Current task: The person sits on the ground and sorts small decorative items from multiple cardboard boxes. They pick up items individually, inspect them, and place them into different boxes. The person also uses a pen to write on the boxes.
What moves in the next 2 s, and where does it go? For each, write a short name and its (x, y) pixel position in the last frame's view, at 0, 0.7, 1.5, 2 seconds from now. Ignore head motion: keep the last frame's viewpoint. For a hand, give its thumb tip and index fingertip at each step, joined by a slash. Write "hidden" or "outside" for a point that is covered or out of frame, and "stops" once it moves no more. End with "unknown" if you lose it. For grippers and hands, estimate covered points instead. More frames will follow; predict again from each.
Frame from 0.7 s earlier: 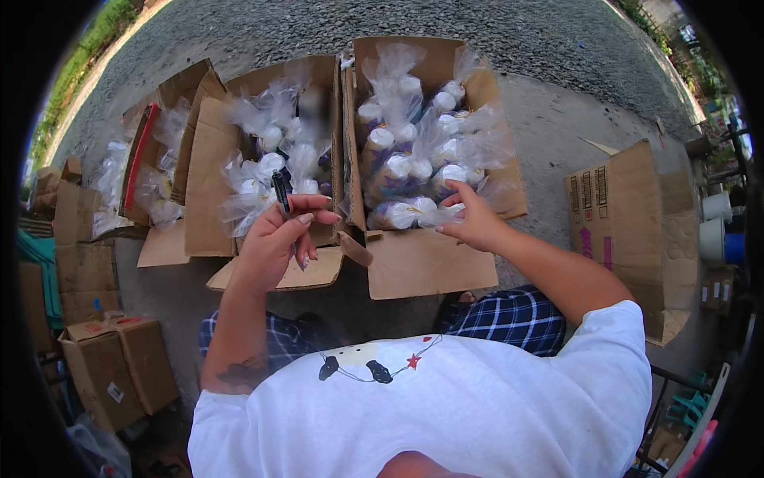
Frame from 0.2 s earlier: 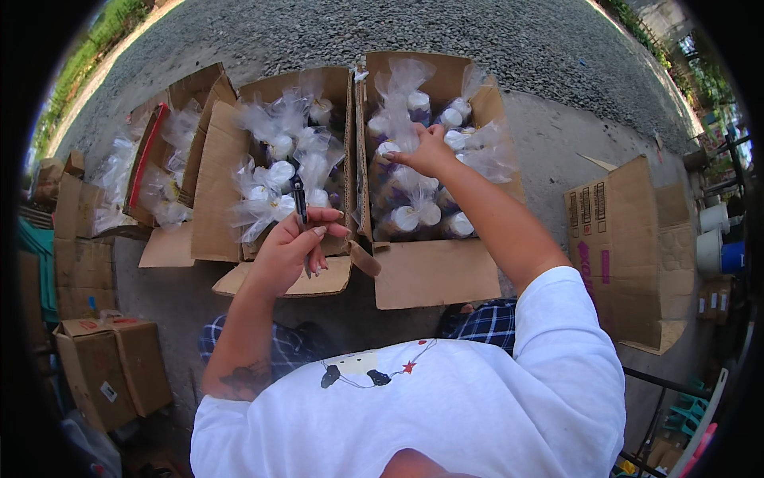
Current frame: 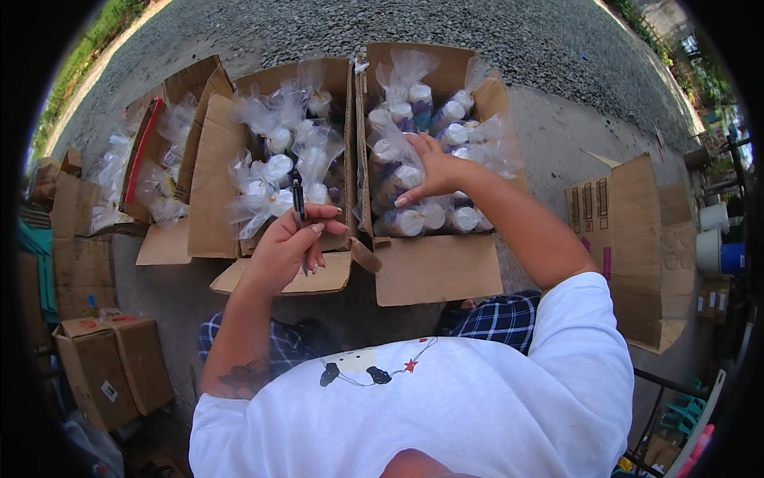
black pen: (298, 203) (307, 206) (298, 222) (439, 153)
clear bag of white floral bottles: (409, 100) (409, 100) (409, 100) (393, 94)
left hand: (316, 226)/(331, 214) (324, 222)/(339, 211) (313, 237)/(326, 227) (430, 179)/(439, 171)
right hand: (405, 204)/(408, 133) (388, 128)/(401, 110) (373, 101)/(414, 67) (392, 102)/(397, 88)

